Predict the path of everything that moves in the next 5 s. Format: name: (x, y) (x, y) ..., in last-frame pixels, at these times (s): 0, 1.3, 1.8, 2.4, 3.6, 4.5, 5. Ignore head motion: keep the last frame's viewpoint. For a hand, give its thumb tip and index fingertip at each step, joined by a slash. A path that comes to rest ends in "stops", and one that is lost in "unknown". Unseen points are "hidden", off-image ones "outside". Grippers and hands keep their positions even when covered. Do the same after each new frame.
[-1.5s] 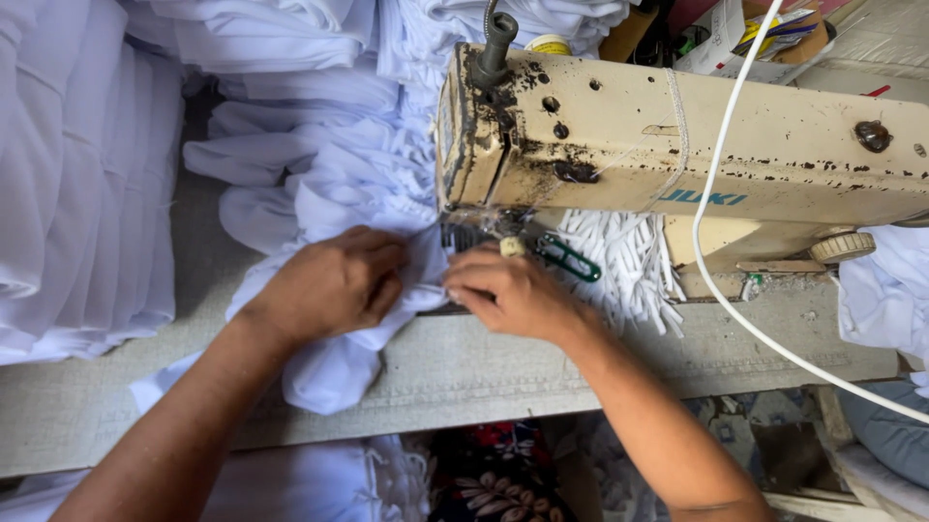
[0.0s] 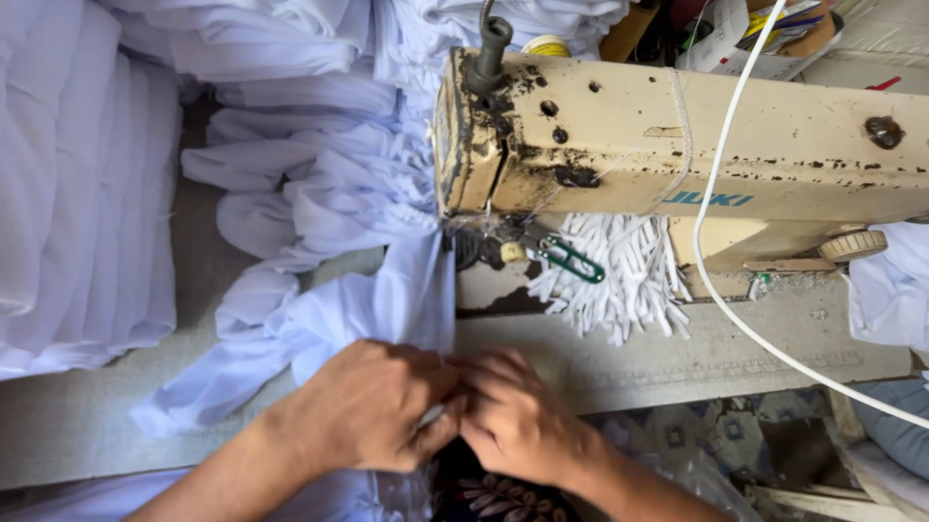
white fabric sleeve: (319, 322) (295, 291) stops
white fabric sleeve: hidden hidden outside outside (359, 499) (484, 398) (463, 361)
left hand: (457, 413)/(428, 406) (325, 489)/(335, 480) outside outside outside/(585, 497) (444, 334)/(447, 338) (433, 231)/(430, 220)
right hand: (454, 402)/(452, 398) outside/(419, 505) outside/(361, 495) outside outside (509, 323)/(509, 338) (473, 229)/(495, 243)

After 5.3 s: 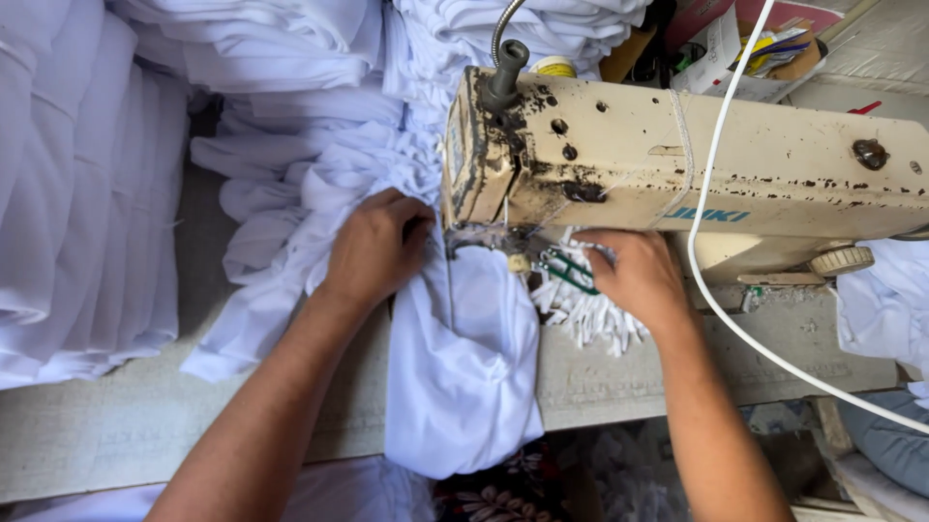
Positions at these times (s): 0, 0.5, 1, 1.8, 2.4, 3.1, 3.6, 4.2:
white elastic strip: (584, 245) (481, 419) (377, 392) (397, 413) (410, 387) (455, 429) (449, 420) (461, 372)
left hand: (424, 226)/(433, 212) (484, 458)/(436, 375) (187, 413)/(163, 420) (314, 417)/(306, 412) (222, 389)/(233, 387) (441, 422)/(463, 376) (459, 381)/(471, 359) (447, 287)/(445, 280)
right hand: (581, 252)/(571, 240) (501, 392)/(496, 388) (538, 387)/(530, 379) (469, 421)/(451, 407) (578, 368)/(577, 360) (457, 429)/(464, 416) (468, 368)/(470, 360) (464, 289)/(461, 284)

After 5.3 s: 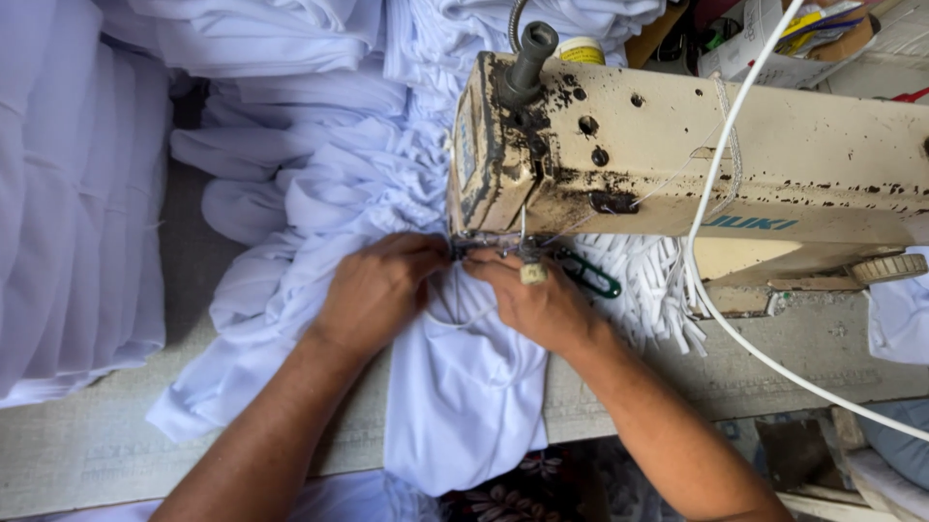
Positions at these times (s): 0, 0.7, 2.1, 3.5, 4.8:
white fabric sleeve: (464, 377) (478, 390) (401, 368) (399, 357) (351, 326)
white elastic strip: (462, 323) hidden hidden (422, 285) (425, 375)
green thread snips: (586, 273) (586, 273) hidden (553, 247) (597, 268)
left hand: (426, 275)/(445, 268) (500, 300)/(472, 241) (448, 289)/(466, 273) (397, 467)/(411, 437) (359, 396)/(368, 380)
right hand: (491, 273)/(463, 266) (787, 263)/(783, 263) (491, 272)/(514, 278) (546, 265)/(539, 276) (430, 394)/(436, 378)

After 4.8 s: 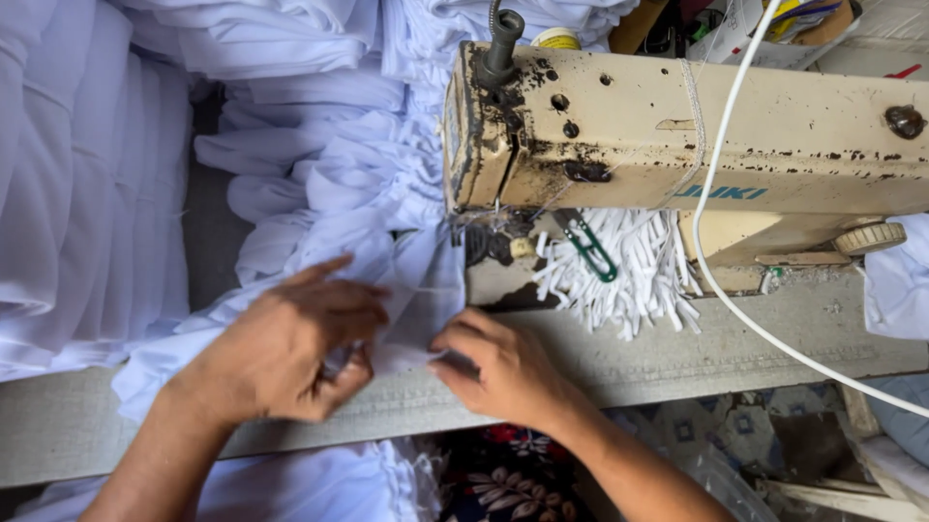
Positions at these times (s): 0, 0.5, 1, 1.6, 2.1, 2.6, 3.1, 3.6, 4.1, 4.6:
white fabric sleeve: (356, 297) (337, 330) (331, 348) (344, 349) (294, 335) (285, 333) (336, 312) (371, 303) (329, 342) (349, 355)
white elastic strip: (428, 352) (475, 389) (457, 326) hidden hidden hidden hidden hidden hidden hidden
crumpled bunch of gathered white sleeves: (334, 174) (334, 174) (334, 174) (334, 174) (334, 174) (334, 174) (334, 191) (296, 170) (287, 190) (287, 190)
left hand: (365, 362)/(374, 350) (470, 408)/(435, 411) (453, 423)/(442, 406) (454, 462)/(492, 409) (433, 321)/(471, 293) (429, 291)/(451, 275) (372, 210)/(360, 146) (346, 223)/(381, 181) (444, 400)/(443, 389) (458, 457)/(480, 405)
right hand: (432, 367)/(437, 352) (489, 410)/(492, 429) (469, 386)/(450, 343) (483, 402)/(481, 348) (449, 406)/(443, 403) (467, 353)/(457, 353) (450, 312)/(434, 283) (435, 377)/(445, 351) (485, 394)/(474, 382) (487, 392)/(462, 372)

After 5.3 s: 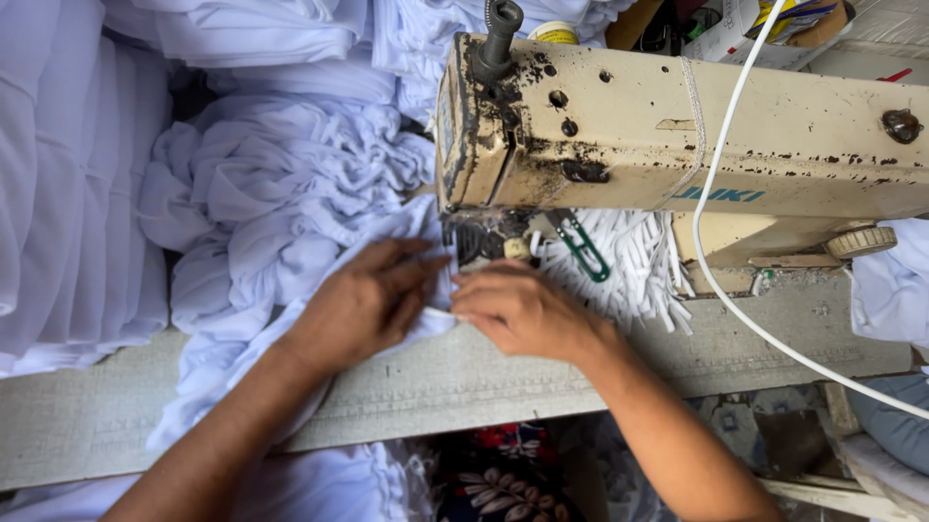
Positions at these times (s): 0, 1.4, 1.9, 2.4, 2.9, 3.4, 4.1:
white fabric sleeve: (290, 322) (332, 356) (300, 332) (309, 366) (304, 336) (286, 313) (296, 334)
left hand: (427, 292)/(445, 274) (461, 446)/(479, 405) (440, 340)/(462, 316) (404, 283)/(386, 282) (438, 330)/(437, 323) (424, 298)/(450, 260) (446, 337)/(453, 324)
right hand: (458, 314)/(446, 314) (482, 397)/(461, 374) (456, 393)/(446, 384) (458, 278)/(443, 274) (462, 412)/(450, 405) (458, 325)/(445, 325) (461, 390)/(441, 383)

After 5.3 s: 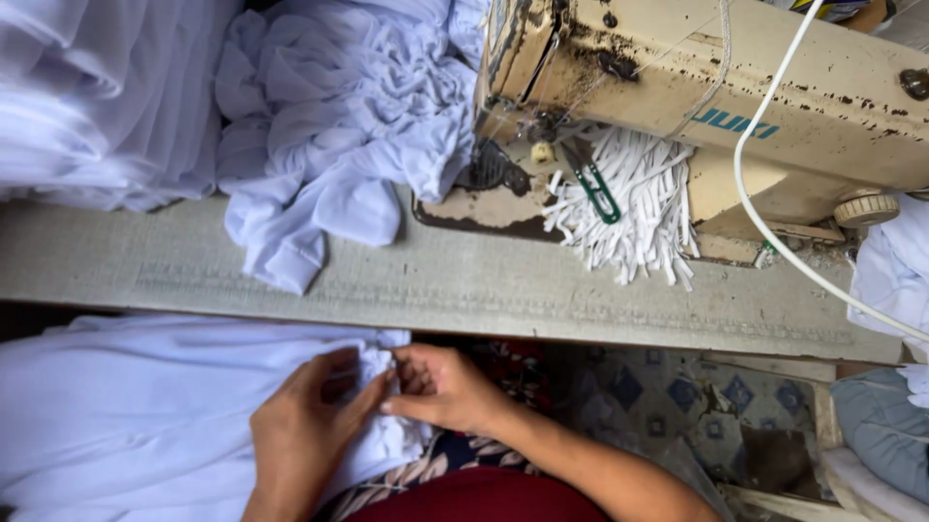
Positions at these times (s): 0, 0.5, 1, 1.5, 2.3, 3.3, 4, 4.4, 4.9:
white fabric sleeve: (218, 384) (230, 388) (278, 400) (386, 383) (473, 378) (486, 284) (471, 264) (484, 226) (484, 226)
white elastic strip: hidden hidden hidden hidden hidden hidden hidden (594, 217) (438, 274)
left hand: (380, 384)/(354, 361) (346, 393)/(355, 395) (490, 443)/(501, 455) (312, 345)/(321, 313) (431, 372)/(458, 314) (467, 197)/(470, 200) (456, 140)/(456, 141) (547, 268)/(566, 218) (293, 290)/(297, 274)
right hand: (386, 407)/(380, 364) (355, 420)/(393, 404) (318, 404)/(294, 389) (469, 420)/(452, 360) unknown

